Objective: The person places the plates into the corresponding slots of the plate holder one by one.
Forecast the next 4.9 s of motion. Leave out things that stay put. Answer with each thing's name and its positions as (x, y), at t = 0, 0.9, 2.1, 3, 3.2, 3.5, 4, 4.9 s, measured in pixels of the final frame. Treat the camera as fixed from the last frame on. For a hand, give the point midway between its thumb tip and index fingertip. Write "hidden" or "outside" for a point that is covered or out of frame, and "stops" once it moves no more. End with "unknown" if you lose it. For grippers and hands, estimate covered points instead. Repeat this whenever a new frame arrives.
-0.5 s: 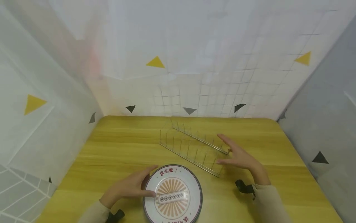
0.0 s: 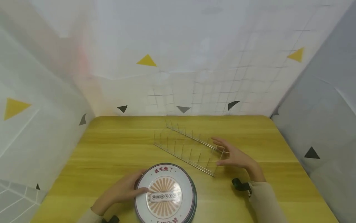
white plate with orange sunburst: (164, 196) (151, 161) (159, 112) (163, 121) stops
left hand: (153, 180) (140, 147) (151, 108) (159, 114) (158, 114) (158, 114) (159, 118) (159, 146)

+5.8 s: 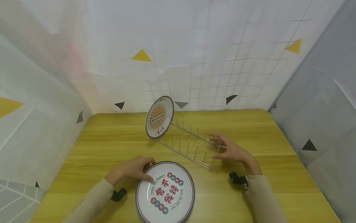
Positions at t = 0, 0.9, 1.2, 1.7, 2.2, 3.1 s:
white plate with red characters: (166, 192) (158, 177) (158, 177) (159, 176) (156, 159) (150, 116)
left hand: (159, 174) (154, 155) (155, 155) (156, 155) (150, 143) (139, 110)

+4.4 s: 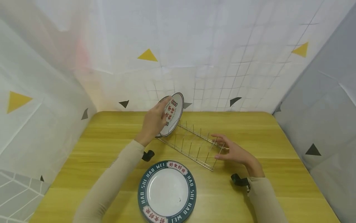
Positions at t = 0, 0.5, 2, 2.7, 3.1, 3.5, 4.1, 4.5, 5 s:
teal-rimmed HAO SHI HAO WEI plate: (167, 192) (167, 192) (167, 192) (167, 192) (167, 192) (167, 192) (167, 191) (162, 183) (161, 181)
left hand: (170, 105) (167, 110) (167, 115) (160, 155) (155, 169) (156, 174) (156, 174) (154, 163) (155, 158)

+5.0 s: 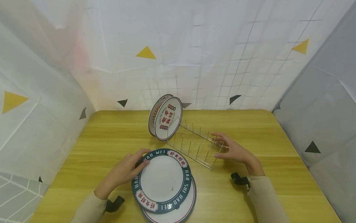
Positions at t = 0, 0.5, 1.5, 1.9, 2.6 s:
teal-rimmed HAO SHI HAO WEI plate: (161, 180) (162, 182) (159, 131) (164, 104) (175, 111)
left hand: (155, 158) (156, 161) (146, 120) (155, 94) (170, 99)

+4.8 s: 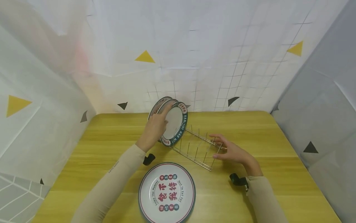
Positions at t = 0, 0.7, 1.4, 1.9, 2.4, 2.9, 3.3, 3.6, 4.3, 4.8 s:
white plate with red characters: (167, 193) (167, 193) (167, 193) (167, 193) (167, 190) (167, 189) (166, 185) (166, 174) (165, 166) (162, 121)
left hand: (173, 112) (173, 114) (170, 157) (169, 172) (169, 169) (167, 167) (165, 163) (163, 154) (160, 148) (153, 110)

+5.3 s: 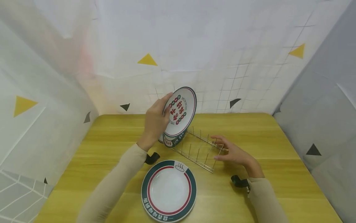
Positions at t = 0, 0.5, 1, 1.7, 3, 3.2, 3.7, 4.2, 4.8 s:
white plate with red characters: (179, 111) (184, 118) (184, 127) stops
teal-rimmed plate with red ring: (169, 191) (169, 191) (169, 191) (169, 191) (169, 191) (169, 191) (166, 186) (164, 186) (157, 177)
left hand: (173, 100) (184, 107) (184, 115) (183, 118) (163, 153) (159, 162) (160, 173) (159, 171) (154, 161)

